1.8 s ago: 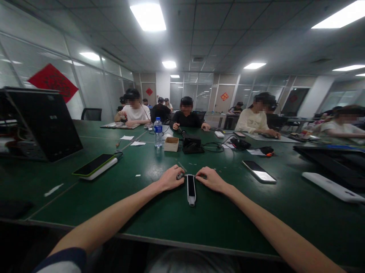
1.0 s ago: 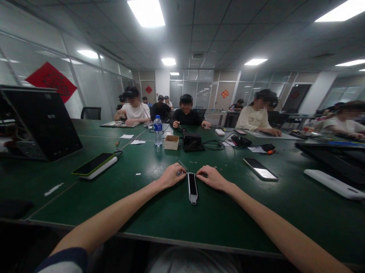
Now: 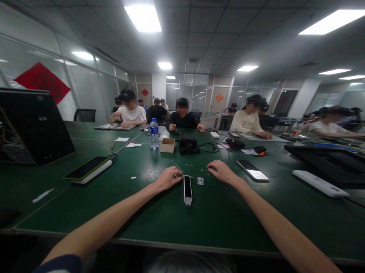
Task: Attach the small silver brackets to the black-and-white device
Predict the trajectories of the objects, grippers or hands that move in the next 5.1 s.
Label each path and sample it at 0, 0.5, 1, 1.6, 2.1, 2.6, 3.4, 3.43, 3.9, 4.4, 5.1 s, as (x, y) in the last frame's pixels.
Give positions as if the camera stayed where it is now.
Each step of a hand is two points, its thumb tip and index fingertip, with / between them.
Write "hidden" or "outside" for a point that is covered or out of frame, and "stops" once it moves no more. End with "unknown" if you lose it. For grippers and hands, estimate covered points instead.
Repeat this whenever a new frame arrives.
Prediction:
left hand: (181, 178)/(183, 177) (181, 179)/(183, 177) (178, 176)/(180, 171) (186, 180)/(188, 176) (177, 175)/(180, 174) (179, 179)/(181, 177) (174, 181)/(175, 175) (174, 181)/(174, 175) (176, 181)/(177, 179) (179, 182)/(180, 178) (175, 173)/(174, 173)
right hand: (208, 170)/(206, 170) (206, 172)/(205, 174) (192, 176)/(189, 177) (189, 176)/(189, 176) (195, 175)/(194, 174) (194, 178)/(193, 179) (199, 184)/(199, 179) (199, 184)/(199, 179) (198, 182)/(197, 180) (194, 182)/(193, 179) (214, 167)/(213, 165)

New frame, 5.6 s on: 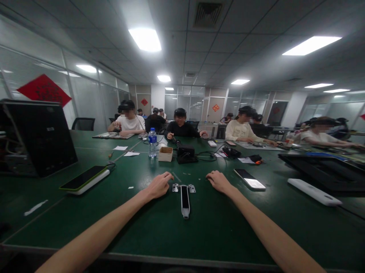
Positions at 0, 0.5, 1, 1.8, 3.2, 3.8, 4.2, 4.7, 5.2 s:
left hand: (166, 184)/(174, 182) (169, 184)/(174, 182) (169, 185)/(174, 184) (170, 186)/(174, 184) (176, 188)/(179, 188) stops
right hand: (209, 179)/(206, 179) (208, 178)/(207, 179) (200, 180)/(197, 181) (209, 182)/(209, 183) (191, 189)/(190, 188) (191, 188)/(189, 187) (190, 189)/(189, 188) (208, 178)/(206, 177) (213, 181)/(215, 183)

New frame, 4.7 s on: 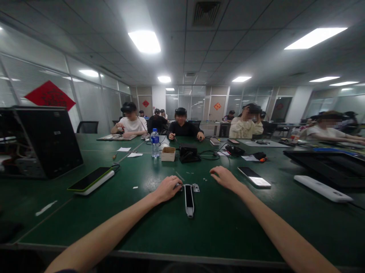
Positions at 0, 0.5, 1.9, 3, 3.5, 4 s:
right hand: (211, 176)/(209, 175) (216, 179)/(219, 180) (196, 184)/(195, 184) (196, 185)/(195, 185) (205, 180)/(204, 179) (197, 179)/(196, 181)

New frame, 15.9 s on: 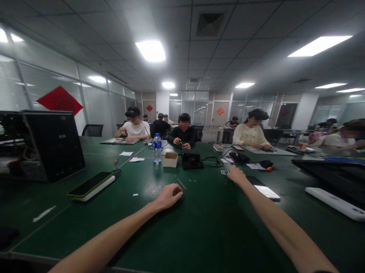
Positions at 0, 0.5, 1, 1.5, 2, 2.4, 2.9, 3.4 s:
right hand: (230, 173)/(232, 171) (229, 174)/(226, 171) (230, 173)/(228, 169) (230, 175)/(228, 168) stops

